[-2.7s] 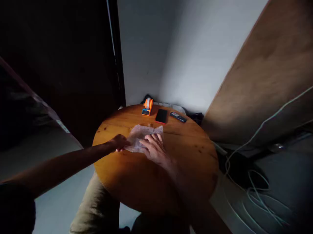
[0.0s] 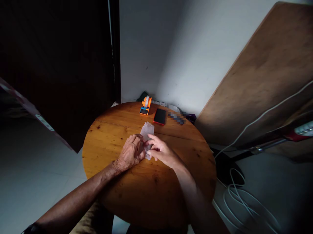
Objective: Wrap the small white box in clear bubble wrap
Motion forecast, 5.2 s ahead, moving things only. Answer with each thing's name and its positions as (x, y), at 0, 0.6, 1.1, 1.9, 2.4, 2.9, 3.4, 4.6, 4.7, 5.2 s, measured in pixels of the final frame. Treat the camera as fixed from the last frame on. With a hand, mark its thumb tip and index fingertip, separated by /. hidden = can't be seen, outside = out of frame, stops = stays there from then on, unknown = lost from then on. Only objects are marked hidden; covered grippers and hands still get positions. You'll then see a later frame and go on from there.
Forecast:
clear bubble wrap sheet: (147, 138) (148, 139) (148, 140) (146, 140) (148, 138) (148, 138) (148, 139) (143, 149) (143, 150) (143, 152)
left hand: (144, 150)/(146, 142) (145, 148)/(143, 147) (144, 149)/(144, 148) (144, 150)/(149, 148) (145, 149)/(150, 148) (145, 149)/(150, 149) (145, 148)/(149, 149) (143, 149)/(145, 140) (144, 150)/(145, 143) (141, 157)/(147, 142)
right hand: (149, 152)/(145, 134) (151, 151)/(146, 134) (152, 143)/(147, 133) (147, 133)/(150, 130) (148, 130)/(149, 127) (147, 130)/(148, 130) (148, 129)/(149, 128) (145, 150)/(139, 146) (144, 151)/(139, 146) (146, 153)/(139, 146)

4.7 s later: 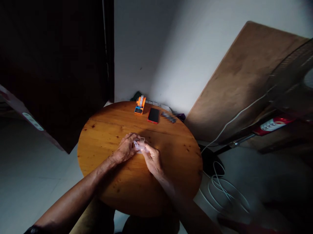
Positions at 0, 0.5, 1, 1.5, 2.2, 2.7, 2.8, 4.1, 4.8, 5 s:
left hand: (139, 147)/(141, 140) (138, 154)/(142, 139) (140, 149)/(142, 142) (141, 142)/(140, 143) (142, 148)/(142, 143) (143, 152)/(144, 146) (144, 152)/(144, 146) (142, 146)/(141, 146) (138, 145)/(139, 144) (138, 144)/(139, 144)
right hand: (141, 147)/(135, 143) (142, 149)/(136, 143) (144, 144)/(138, 141) (137, 151)/(139, 133) (148, 142)/(146, 134) (146, 145)/(144, 138) (146, 143)/(144, 139) (143, 143)/(141, 146) (142, 143)/(139, 144) (142, 144)/(138, 144)

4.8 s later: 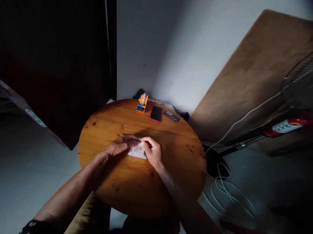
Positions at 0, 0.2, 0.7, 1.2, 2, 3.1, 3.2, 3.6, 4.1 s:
left hand: (139, 144)/(140, 142) (138, 143)/(140, 143) (138, 144)/(140, 144) (137, 143)/(140, 143) (135, 138)/(135, 137) (132, 137)/(132, 138) (132, 137)/(132, 139) (133, 140)/(133, 140) (128, 133)/(127, 133)
right hand: (143, 142)/(140, 143) (143, 143)/(139, 143) (143, 148)/(139, 148) (143, 150)/(138, 150) (148, 144)/(146, 135) (150, 142)/(148, 136) (150, 143)/(147, 138) (143, 145)/(138, 144) (161, 135)/(158, 135)

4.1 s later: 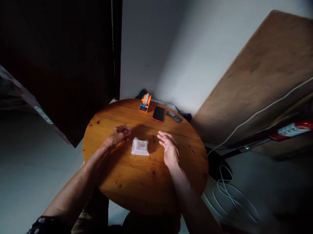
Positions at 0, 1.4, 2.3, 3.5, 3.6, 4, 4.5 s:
clear bubble wrap sheet: (140, 147) (140, 148) (144, 146) (145, 144) (145, 144) (143, 137) (142, 139)
left hand: (132, 132)/(131, 132) (140, 140)/(139, 137) (145, 141)/(144, 129) (137, 134)/(134, 130) (138, 136)/(134, 138) (127, 133)/(126, 136) (132, 138)/(135, 134)
right hand: (164, 135)/(160, 135) (145, 145)/(141, 143) (151, 120)/(150, 121) (156, 136)/(154, 132) (155, 135)/(153, 132) (158, 135)/(158, 130) (156, 139)/(151, 138)

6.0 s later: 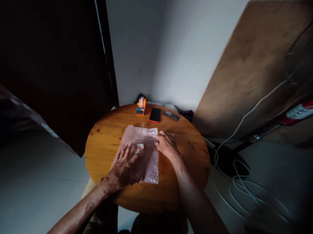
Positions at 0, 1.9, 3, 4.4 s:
small white box with red logo: (139, 149) (139, 149) (139, 149) (160, 140)
left hand: (139, 175)/(140, 149) (140, 169)/(141, 152) (139, 152)/(136, 136) (147, 173)/(152, 153)
right hand: (156, 142)/(155, 141) (150, 150)/(147, 142) (154, 141)/(151, 135) (157, 141)/(159, 130)

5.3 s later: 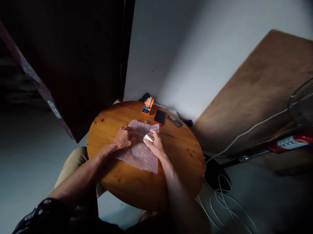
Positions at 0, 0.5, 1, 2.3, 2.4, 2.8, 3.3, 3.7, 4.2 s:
clear bubble wrap sheet: (140, 147) (140, 147) (140, 147) (139, 146) (139, 146) (139, 146) (139, 146) (139, 147) (144, 137)
small white box with red logo: (149, 139) (148, 140) (140, 141) (141, 141) (141, 141) (140, 141) (140, 141) (139, 141) (142, 137)
left hand: (136, 137)/(139, 136) (134, 140)/(136, 137) (131, 136)/(136, 134) (130, 137)/(135, 135) (130, 137)/(135, 135) (130, 137)/(135, 135) (128, 135)/(133, 134) (127, 163)/(129, 163) (132, 142)/(133, 143)
right hand: (145, 140)/(148, 130) (148, 144)/(147, 132) (142, 147)/(141, 132) (144, 147)/(139, 135) (144, 147)/(139, 134) (143, 148)/(139, 137) (142, 148)/(139, 135) (142, 148)/(139, 134) (149, 135)/(145, 131)

